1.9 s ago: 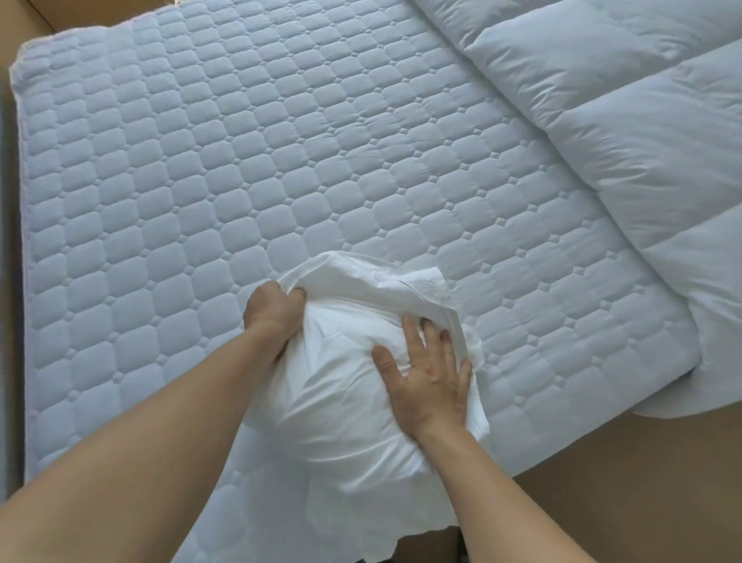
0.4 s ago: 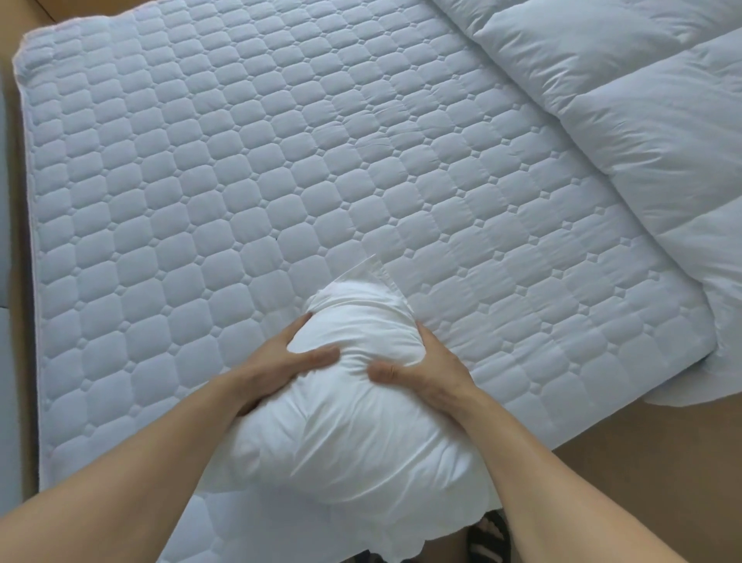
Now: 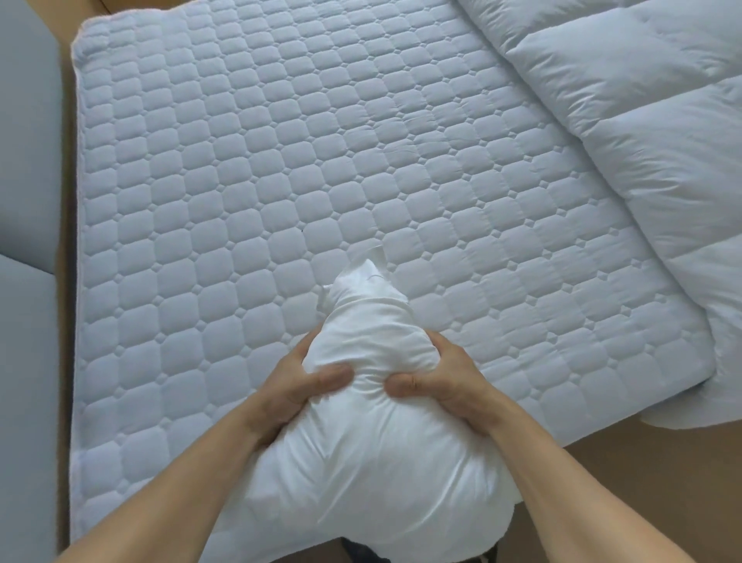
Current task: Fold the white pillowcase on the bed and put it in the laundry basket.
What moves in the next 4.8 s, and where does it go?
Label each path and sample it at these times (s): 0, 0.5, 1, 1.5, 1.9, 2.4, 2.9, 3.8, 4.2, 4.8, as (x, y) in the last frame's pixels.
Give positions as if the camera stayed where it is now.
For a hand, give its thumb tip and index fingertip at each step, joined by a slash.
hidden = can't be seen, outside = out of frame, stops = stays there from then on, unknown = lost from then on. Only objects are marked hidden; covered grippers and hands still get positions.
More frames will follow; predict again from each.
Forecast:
white pillowcase: (371, 418) outside hidden hidden hidden hidden hidden hidden hidden hidden

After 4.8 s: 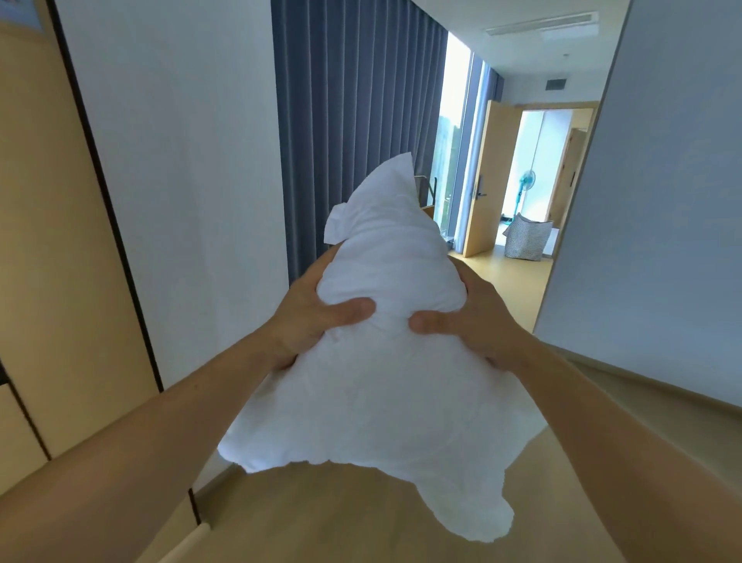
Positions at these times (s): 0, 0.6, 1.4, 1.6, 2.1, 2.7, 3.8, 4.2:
white pillowcase: (388, 348) (421, 269) (483, 229) (487, 225) (477, 210) (483, 199) (490, 191) (495, 190)
left hand: (377, 304)/(356, 243) (413, 235)/(407, 213) (479, 208)/(474, 196) (484, 206)/(479, 194) (475, 196)/(473, 186) (481, 188)/(478, 181) (490, 182)/(488, 177) (494, 182)/(492, 178)
right hand: (409, 328)/(421, 260) (431, 251)/(439, 223) (491, 215)/(498, 200) (495, 214)/(499, 200) (483, 200)/(488, 190) (488, 191)/(492, 183) (495, 185)/(499, 180) (499, 185)/(502, 179)

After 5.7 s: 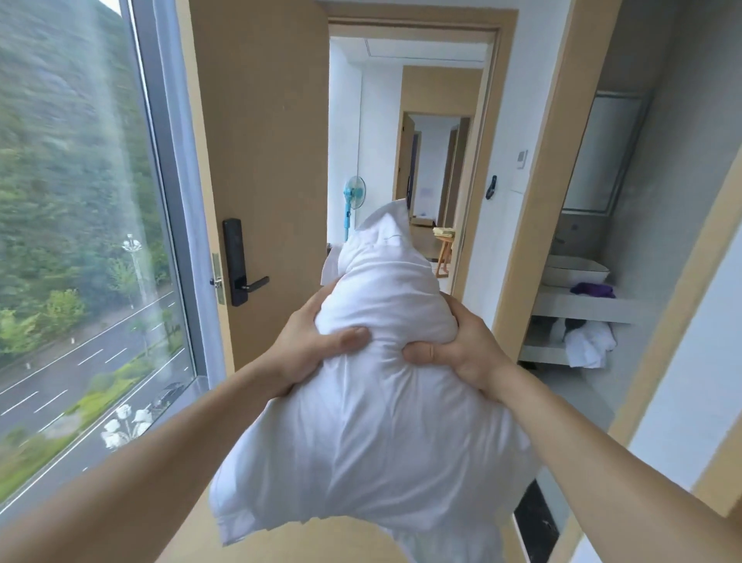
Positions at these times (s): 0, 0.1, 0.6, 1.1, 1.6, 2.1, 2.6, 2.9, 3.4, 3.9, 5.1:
white pillowcase: (383, 383) (389, 347) (425, 272) (408, 244) (407, 226) (401, 234) (400, 278) (392, 297) (382, 302) (383, 323) (383, 323)
houndstooth fabric laundry basket with lid: (447, 391) (447, 391) (447, 391) (447, 391) (447, 391) (447, 391) (447, 391) (447, 391) (398, 303) (391, 314) (392, 302)
left hand: (369, 333)/(358, 277) (378, 302)/(369, 258) (420, 247)/(407, 226) (405, 224)/(396, 211) (405, 210)/(399, 200) (400, 222)/(393, 214) (397, 272)/(392, 268) (384, 295)/(376, 290) (363, 295)/(364, 297) (361, 298)/(360, 302) (350, 295)/(351, 295)
right hand: (405, 360)/(417, 294) (410, 323)/(423, 274) (439, 253)/(440, 233) (418, 230)/(419, 217) (413, 215)/(418, 204) (406, 225)/(411, 217) (404, 272)/(410, 266) (395, 294)/(398, 288) (383, 300)/(384, 297) (401, 322)/(403, 320) (412, 296)/(414, 294)

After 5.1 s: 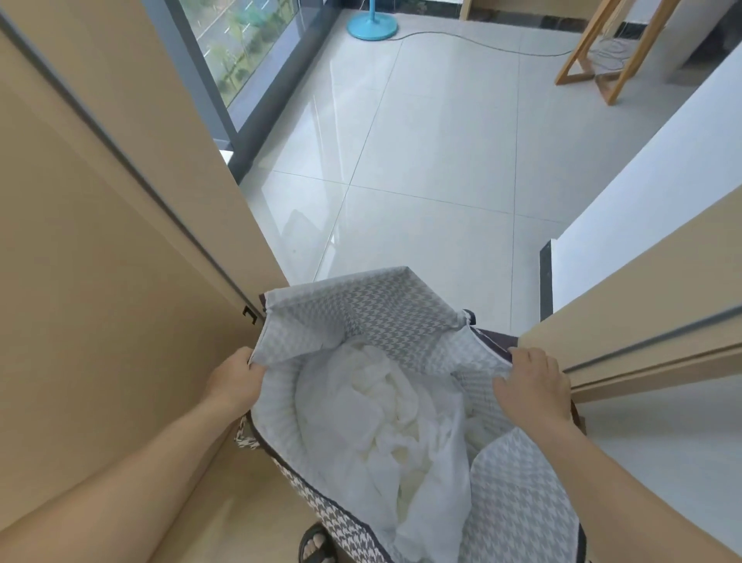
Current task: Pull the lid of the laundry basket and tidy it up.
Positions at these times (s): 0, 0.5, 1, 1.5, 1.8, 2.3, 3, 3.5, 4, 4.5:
houndstooth fabric laundry basket with lid: (412, 430) (409, 403) (391, 399) (398, 356) (410, 361) (405, 419) (418, 458) (441, 417) (460, 528) (451, 543)
left hand: (252, 364)/(255, 373) (273, 296)/(267, 318) (273, 291)/(281, 296) (220, 219)/(260, 248) (140, 200)/(199, 222) (178, 341)/(243, 382) (228, 468)/(264, 497) (242, 497)/(269, 464) outside outside
right hand: (500, 373)/(513, 347) (464, 295)/(481, 315) (441, 287)/(448, 297) (457, 228)/(445, 264) (483, 213)/(470, 264) (490, 314)/(513, 322) (446, 426)/(468, 406) (566, 392)/(540, 358) outside outside

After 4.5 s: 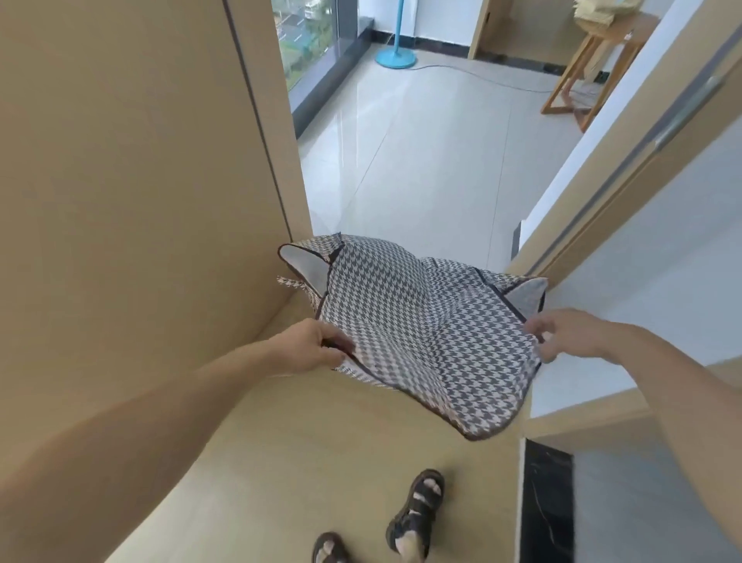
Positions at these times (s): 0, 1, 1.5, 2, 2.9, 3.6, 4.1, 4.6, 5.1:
houndstooth fabric laundry basket with lid: (417, 331) (409, 278) (390, 256) (392, 239) (398, 219) (406, 222) (402, 221) (403, 227) (413, 239)
left hand: (343, 362)/(356, 353) (342, 239)/(330, 237) (362, 221)/(353, 221) (360, 202)/(357, 204) (346, 170)/(341, 173) (357, 208)/(347, 215) (352, 197)/(344, 205) (348, 202)/(338, 211) (384, 281)/(386, 282)
right hand: (543, 360)/(522, 339) (349, 268)/(344, 277) (349, 236)/(341, 241) (359, 204)/(351, 223) (362, 220)/(355, 230) (366, 213)/(364, 222) (386, 244)/(378, 249) (381, 271)/(374, 273) (390, 284)/(388, 290)

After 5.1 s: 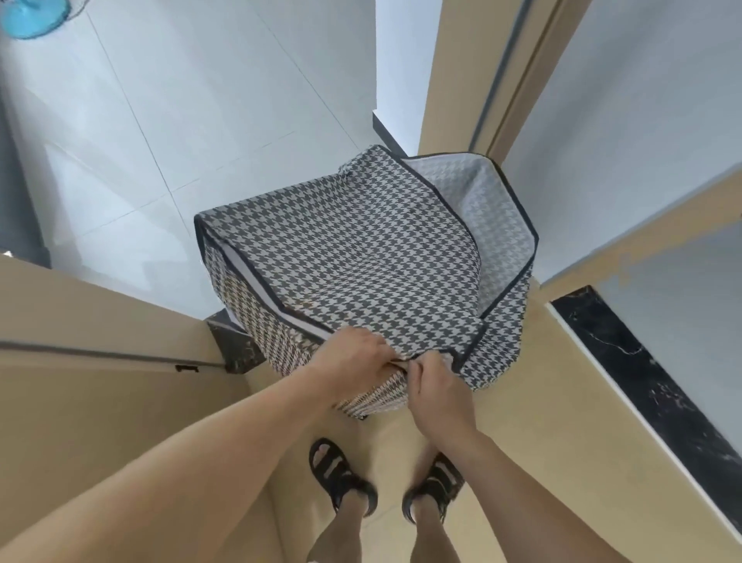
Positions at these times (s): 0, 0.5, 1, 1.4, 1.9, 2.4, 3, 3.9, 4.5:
houndstooth fabric laundry basket with lid: (371, 279) (371, 281) (375, 304) (359, 341) (376, 320) (389, 325) (358, 329) (370, 283) (374, 272)
left hand: (400, 368)/(393, 357) (388, 410)/(377, 381) (382, 456)/(369, 468) (418, 454)/(391, 420) (445, 372)/(435, 380) (511, 287)/(492, 296) (496, 257)/(479, 274) (441, 206)/(451, 226) (417, 169)/(428, 185)
right hand: (408, 363)/(416, 373) (417, 385)/(427, 394) (467, 368)/(472, 378) (465, 378)/(479, 387) (499, 297)/(504, 300) (520, 296)/(531, 285) (474, 253)/(475, 255) (422, 194)/(431, 192) (377, 139)/(380, 142)

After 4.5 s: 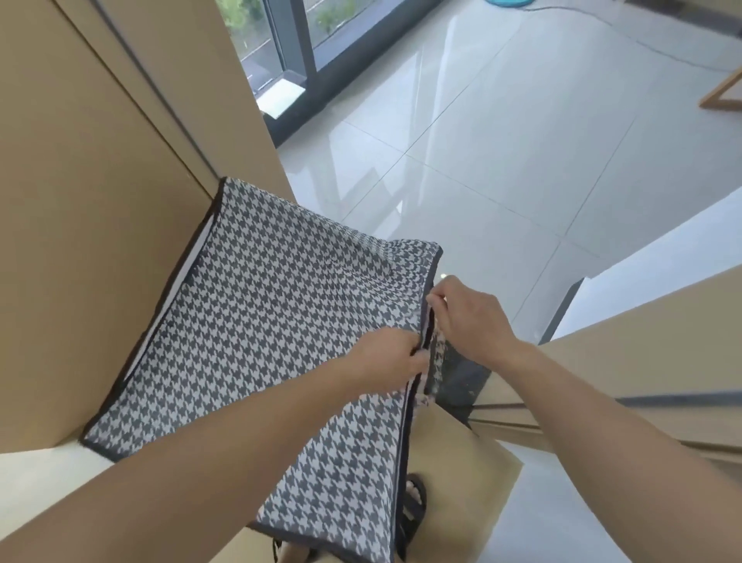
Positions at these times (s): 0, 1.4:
houndstooth fabric laundry basket with lid: (284, 348) (273, 324)
left hand: (424, 349)/(410, 367) (175, 255)/(166, 277)
right hand: (433, 294)/(438, 298) (411, 357)/(403, 378)

